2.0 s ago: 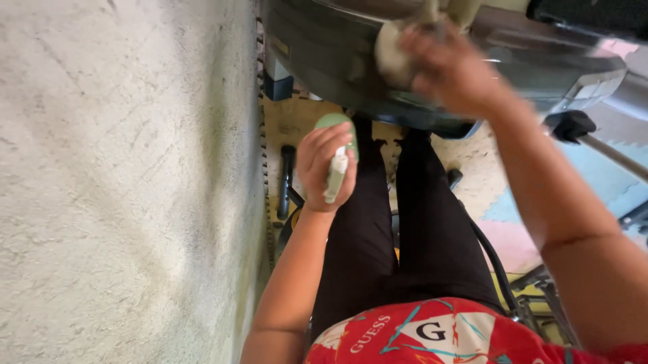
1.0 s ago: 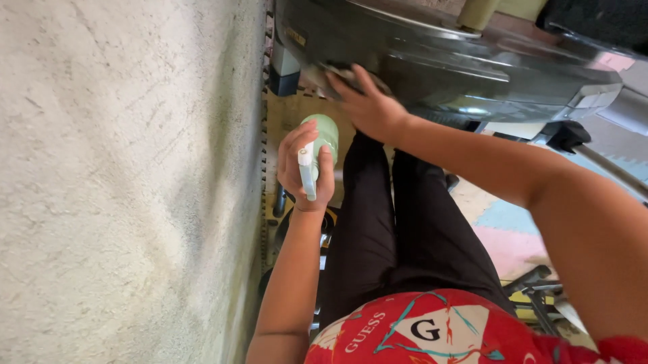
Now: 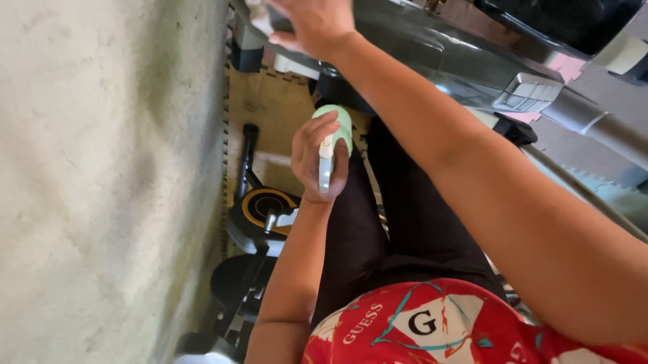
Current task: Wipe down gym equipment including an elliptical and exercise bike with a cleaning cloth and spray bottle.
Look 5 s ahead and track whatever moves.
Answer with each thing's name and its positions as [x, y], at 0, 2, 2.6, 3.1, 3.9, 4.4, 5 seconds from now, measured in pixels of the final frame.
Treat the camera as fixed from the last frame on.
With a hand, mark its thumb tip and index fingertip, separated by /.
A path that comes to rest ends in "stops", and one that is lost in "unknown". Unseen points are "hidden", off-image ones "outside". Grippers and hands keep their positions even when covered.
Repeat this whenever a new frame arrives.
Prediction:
green spray bottle with white nozzle: [331, 142] [189, 90] [260, 92] [370, 105] [441, 130] [512, 130] [532, 130]
round multicolored cleaning cloth: hidden hidden [281, 23] [413, 66] [403, 16] [460, 65] [500, 100]
left hand: [340, 136]/[335, 125] [198, 87]/[185, 74] [267, 89]/[259, 73] [377, 104]/[378, 88] [443, 132]/[452, 120] [510, 137]/[530, 125] [527, 138]/[546, 128]

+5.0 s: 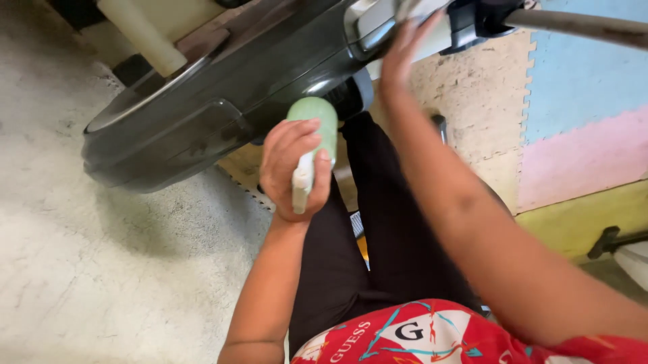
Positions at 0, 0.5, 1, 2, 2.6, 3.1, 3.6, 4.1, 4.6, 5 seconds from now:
green spray bottle with white nozzle: [309, 147] [298, 148] [291, 166] [236, 226] [388, 172] [416, 123] [437, 112] [438, 104] stops
round multicolored cleaning cloth: [413, 10] [391, 18] [352, 43] [268, 95] [400, 57] [430, 31] [398, 33] [394, 38] [457, 37] [402, 27]
left hand: [323, 150]/[317, 137] [309, 150]/[295, 138] [303, 166]/[290, 155] [247, 221]/[230, 216] [389, 179]/[398, 174] [419, 128]/[430, 122] [435, 117]/[452, 111] [437, 110]/[454, 102] [437, 104]/[454, 97] [439, 104]/[456, 97]
right hand: [451, 40]/[480, 25] [360, 32]/[411, 5] [415, 15]/[444, 10] [275, 125]/[266, 99] [387, 67]/[406, 53] [397, 50]/[422, 19] [390, 59]/[394, 27] [369, 56]/[397, 36] [431, 23]/[473, 43] [384, 54]/[396, 21]

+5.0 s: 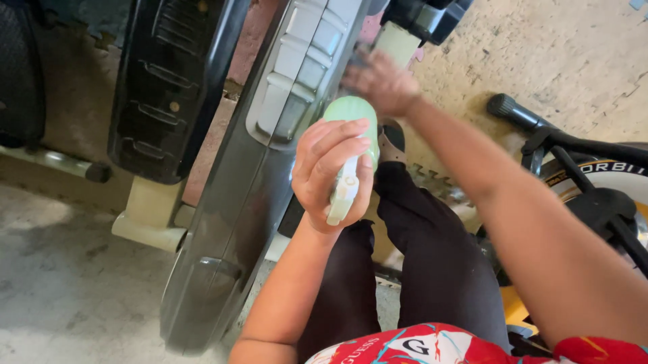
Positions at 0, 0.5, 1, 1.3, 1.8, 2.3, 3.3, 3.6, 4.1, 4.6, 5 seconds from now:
green spray bottle with white nozzle: [348, 152] [345, 155] [328, 183] [304, 242] outside outside outside hidden hidden hidden outside
round multicolored cleaning cloth: [359, 61] [363, 71] [392, 39] [342, 101] [428, 200] outside outside hidden hidden hidden outside
left hand: [363, 151]/[360, 139] [361, 155]/[356, 142] [343, 184]/[336, 175] [320, 232]/[307, 230] outside outside outside unknown
right hand: [361, 94]/[348, 61] [347, 100]/[366, 67] [371, 70]/[387, 42] [336, 122]/[334, 110] [465, 220]/[405, 177] outside outside unknown

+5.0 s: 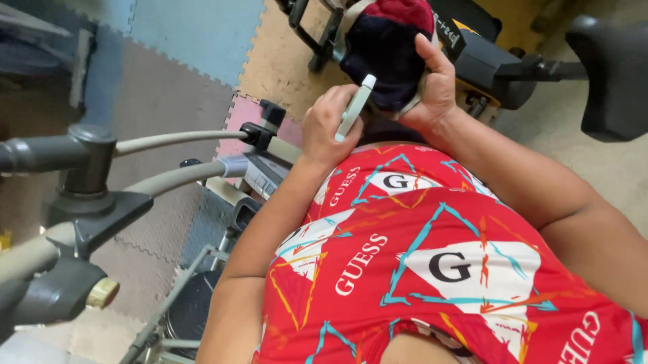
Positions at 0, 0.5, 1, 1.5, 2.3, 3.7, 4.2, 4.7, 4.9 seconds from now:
green spray bottle with white nozzle: [353, 108] [378, 111] [396, 62] [382, 11] outside [347, 13] [345, 11] [348, 11] [352, 10]
round multicolored cleaning cloth: [388, 51] [413, 71] [429, 23] outside outside hidden outside outside outside
left hand: [357, 119]/[357, 92] [375, 114]/[382, 98] [400, 70]/[407, 46] [393, 8]/outside outside [355, 8]/outside [354, 5]/outside [356, 5]/outside [360, 3]/outside
right hand: [417, 37]/[377, 35] [441, 59]/[405, 52] [445, 6]/[420, 8] outside outside unknown

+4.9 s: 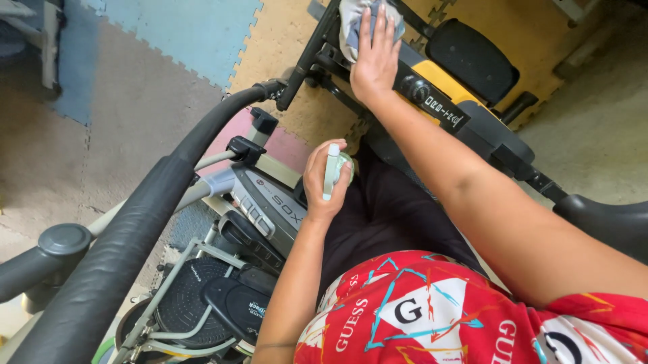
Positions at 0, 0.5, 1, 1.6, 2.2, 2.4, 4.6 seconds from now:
green spray bottle with white nozzle: [336, 170] [344, 161] [332, 157] [339, 161] [359, 162] [373, 160] [516, 268]
round multicolored cleaning cloth: [369, 26] [371, 18] [352, 49] [363, 65] [428, 114] [451, 124] [573, 212]
left hand: [345, 163]/[341, 145] [354, 154]/[349, 136] [341, 152]/[335, 133] [350, 156]/[349, 137] [369, 159]/[374, 142] [382, 160]/[389, 144] [517, 273]/[548, 270]
right hand: [366, 51]/[368, 5] [357, 34]/[365, 5] [348, 79]/[337, 45] [366, 88]/[358, 59] [420, 136]/[434, 107] [429, 133]/[459, 116] [562, 221]/[585, 219]

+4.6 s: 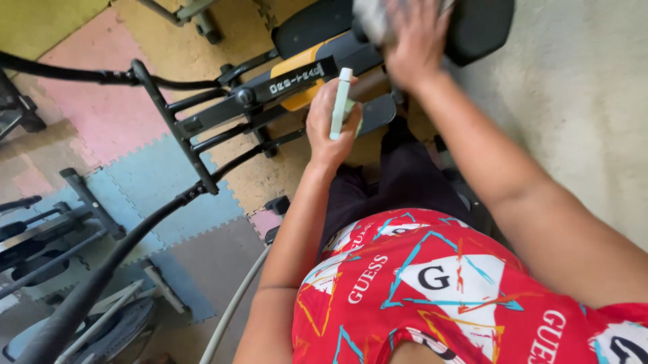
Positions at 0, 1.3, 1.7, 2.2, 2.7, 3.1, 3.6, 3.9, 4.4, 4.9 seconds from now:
green spray bottle with white nozzle: [343, 107] [402, 31] [395, 41] [382, 49] [350, 57] [328, 82] [335, 78] [356, 67] [401, 31] [417, 38]
round multicolored cleaning cloth: [385, 18] outside [465, 30] outside outside [455, 29] outside [367, 16] outside outside
left hand: [357, 107]/[352, 82] [408, 33]/[408, 3] [404, 37]/[404, 8] [402, 41]/[401, 15] [367, 47]/[360, 23] [344, 70]/[333, 46] [353, 71]/[342, 50] [373, 57]/[359, 38] [418, 14]/outside [432, 20]/[413, 4]
right hand: [390, 31]/[399, 8] outside [466, 51]/[452, 16] [448, 5]/outside [472, 29]/outside [452, 59]/[454, 2] [399, 26]/outside [356, 47]/[341, 33] outside outside

